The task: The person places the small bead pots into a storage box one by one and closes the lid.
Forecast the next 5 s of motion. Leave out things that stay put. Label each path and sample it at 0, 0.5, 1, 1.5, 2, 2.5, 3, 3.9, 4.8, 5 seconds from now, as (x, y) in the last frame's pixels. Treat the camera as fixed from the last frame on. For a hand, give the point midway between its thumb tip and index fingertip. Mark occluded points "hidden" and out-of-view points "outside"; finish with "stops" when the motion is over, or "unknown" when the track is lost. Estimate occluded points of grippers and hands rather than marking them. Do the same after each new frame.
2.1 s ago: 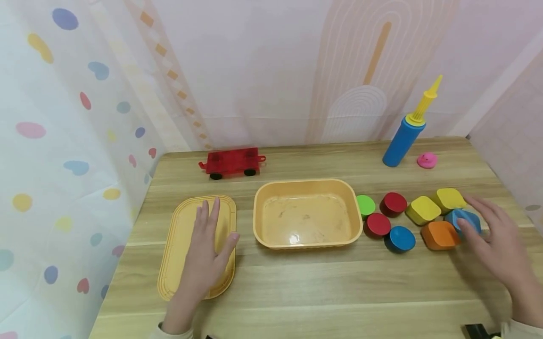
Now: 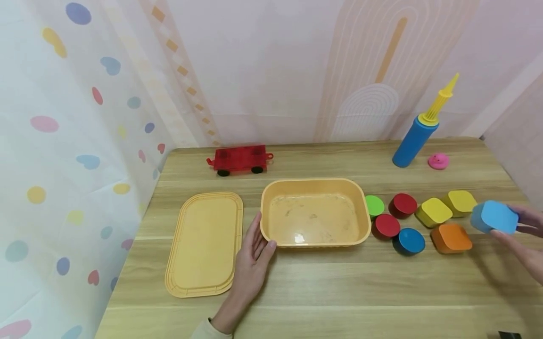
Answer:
light blue square bead pot: (495, 218) (453, 203) (397, 194) (347, 199) (316, 203) (294, 205) (284, 202) stops
right hand: (483, 208) (443, 201) (386, 195) (336, 199) (304, 205) (282, 205) (273, 203) (271, 202) (274, 204) (279, 203)

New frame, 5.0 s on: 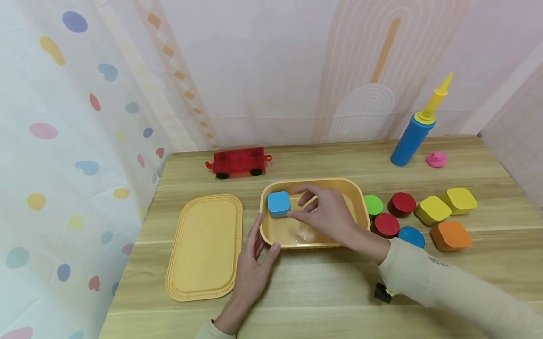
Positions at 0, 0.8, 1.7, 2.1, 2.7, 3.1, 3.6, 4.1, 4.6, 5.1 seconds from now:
orange square bead pot: (451, 236) (451, 236) (451, 236) (451, 236) (451, 236) (451, 236) (451, 236) (451, 236) (452, 237) (467, 230)
right hand: (278, 205) (324, 205) (392, 213) (421, 217) (445, 219) (443, 231) (441, 237) (439, 235) (442, 238) (456, 232)

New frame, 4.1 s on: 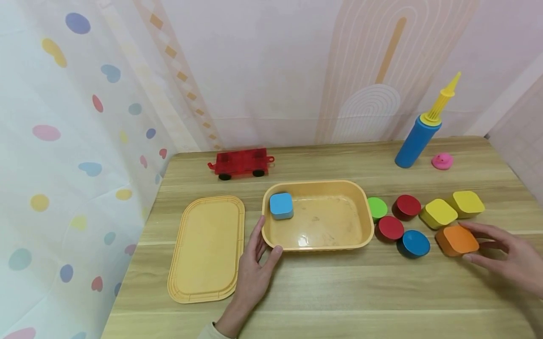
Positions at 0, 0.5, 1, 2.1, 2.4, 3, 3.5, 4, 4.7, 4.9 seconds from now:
orange square bead pot: (457, 241) (459, 243) (475, 237) (414, 220) (396, 213) (368, 207) (350, 204) (337, 201) (319, 205) (316, 204)
right hand: (445, 239) (448, 242) (462, 236) (403, 219) (385, 212) (355, 207) (336, 203) (325, 200) (305, 205) (303, 204)

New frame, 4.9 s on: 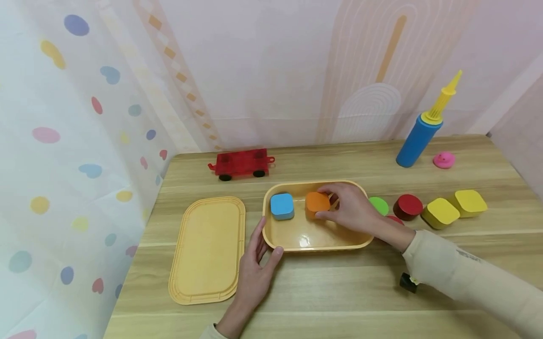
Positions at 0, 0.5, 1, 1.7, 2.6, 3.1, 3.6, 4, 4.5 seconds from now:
right hand: (304, 205) (298, 204) (296, 204) (295, 204) (339, 219) (381, 217) (412, 206) (445, 200) (487, 196)

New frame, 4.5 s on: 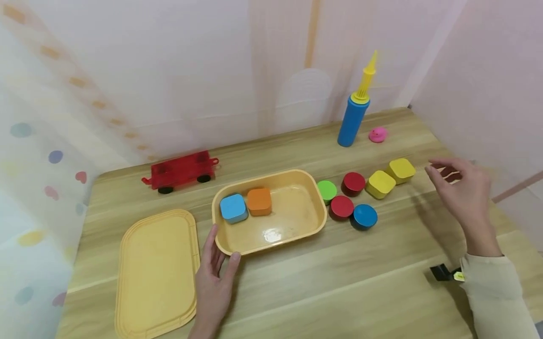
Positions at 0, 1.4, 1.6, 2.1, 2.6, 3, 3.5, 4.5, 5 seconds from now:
yellow square bead pot: (401, 170) (402, 169) (404, 170) (415, 161) (405, 154) (378, 165) (335, 188) (287, 199) (281, 197)
right hand: (414, 164) (385, 166) (389, 168) (403, 160) (394, 156) (369, 168) (324, 190) (272, 200) (268, 198)

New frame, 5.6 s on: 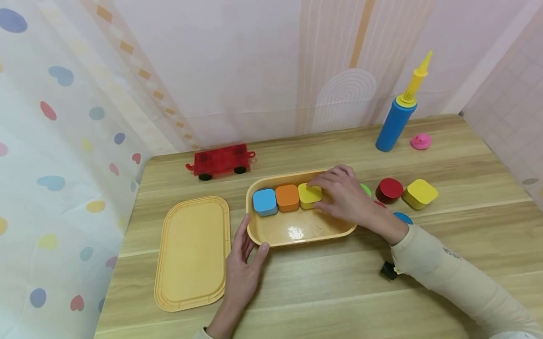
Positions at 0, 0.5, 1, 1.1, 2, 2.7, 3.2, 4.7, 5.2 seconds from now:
yellow square bead pot: (420, 194) (420, 194) (420, 194) (420, 194) (420, 194) (420, 194) (421, 193) (413, 185) (392, 189)
right hand: (298, 196) (325, 188) (374, 185) (383, 185) (409, 187) (406, 192) (406, 191) (403, 185) (379, 187)

